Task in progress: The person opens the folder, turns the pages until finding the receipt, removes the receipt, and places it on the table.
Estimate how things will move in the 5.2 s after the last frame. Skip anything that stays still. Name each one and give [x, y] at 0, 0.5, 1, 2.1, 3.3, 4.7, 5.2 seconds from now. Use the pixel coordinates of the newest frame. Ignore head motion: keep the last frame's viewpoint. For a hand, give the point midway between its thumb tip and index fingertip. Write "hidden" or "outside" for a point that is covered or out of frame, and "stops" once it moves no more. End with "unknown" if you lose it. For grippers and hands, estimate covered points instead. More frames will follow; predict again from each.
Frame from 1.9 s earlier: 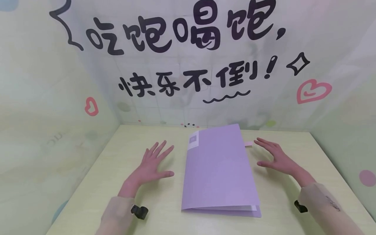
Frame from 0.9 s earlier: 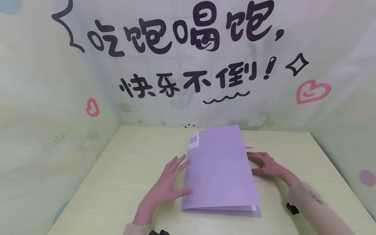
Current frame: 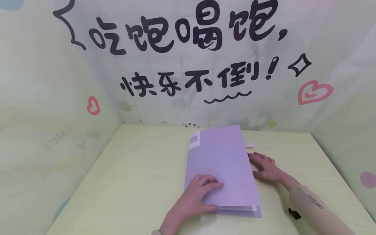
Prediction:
purple folder: [220, 171] [220, 169] [215, 167] [188, 170] [187, 169] [188, 172] [188, 172]
left hand: [216, 197] [213, 196] [203, 192] [161, 183] [115, 178] [110, 191] [113, 196]

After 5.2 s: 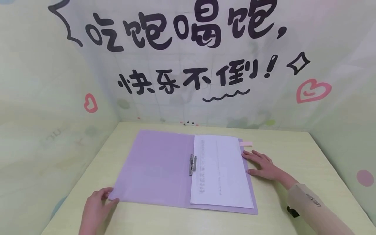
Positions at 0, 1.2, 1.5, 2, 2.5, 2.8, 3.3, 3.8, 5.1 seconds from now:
left hand: [110, 194] [118, 191] [119, 191] [119, 191] [119, 191] [119, 191] [119, 191] [119, 191] [126, 192]
right hand: [240, 163] [238, 158] [235, 144] [233, 144] [232, 145] [233, 145] [233, 144] [230, 143] [231, 139]

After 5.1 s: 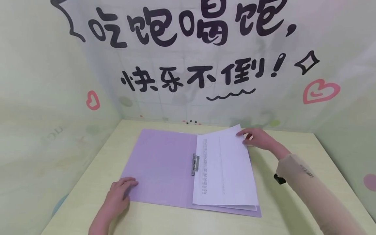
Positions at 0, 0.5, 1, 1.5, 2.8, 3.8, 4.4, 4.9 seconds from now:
white printed page: [223, 168] [223, 163] [213, 158] [197, 159] [172, 166] stops
left hand: [128, 190] [129, 192] [129, 192] [129, 192] [129, 191] [129, 191] [143, 186] [149, 192]
right hand: [235, 139] [231, 128] [214, 118] [190, 114] [164, 142] [163, 148] stops

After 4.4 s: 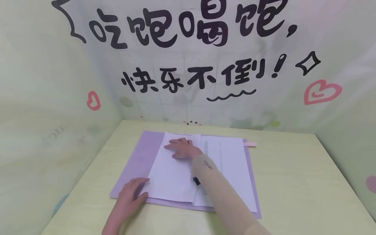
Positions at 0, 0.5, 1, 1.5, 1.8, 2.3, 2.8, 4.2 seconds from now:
left hand: [143, 186] [149, 192] stops
right hand: [164, 151] [164, 151] [168, 148] [186, 135] [207, 133] [232, 137] [236, 146] [236, 150]

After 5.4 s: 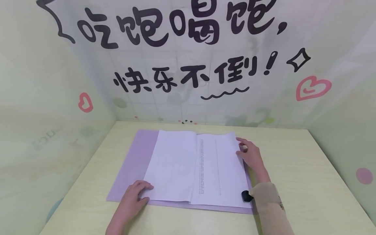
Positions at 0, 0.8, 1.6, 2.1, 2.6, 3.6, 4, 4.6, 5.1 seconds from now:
white printed page: [219, 169] [219, 168] [219, 168] [219, 164] [213, 161] [197, 161] [190, 160] [177, 162] [168, 164]
right hand: [232, 144] [232, 143] [233, 143] [232, 134] [222, 125] [193, 115] [183, 117] [167, 125] [158, 135]

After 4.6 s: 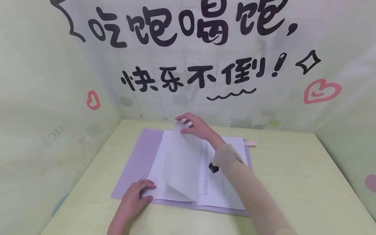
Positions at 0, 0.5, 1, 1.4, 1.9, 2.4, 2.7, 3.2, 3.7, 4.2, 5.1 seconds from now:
white printed page: [183, 161] [173, 163] [172, 165] [173, 167] stops
left hand: [149, 193] [146, 188] [146, 187] [146, 184] [145, 189] stops
right hand: [173, 125] [164, 134] [162, 143] [161, 147] [162, 149] [162, 150] [162, 150] [162, 150] [170, 138] [206, 127] [237, 140]

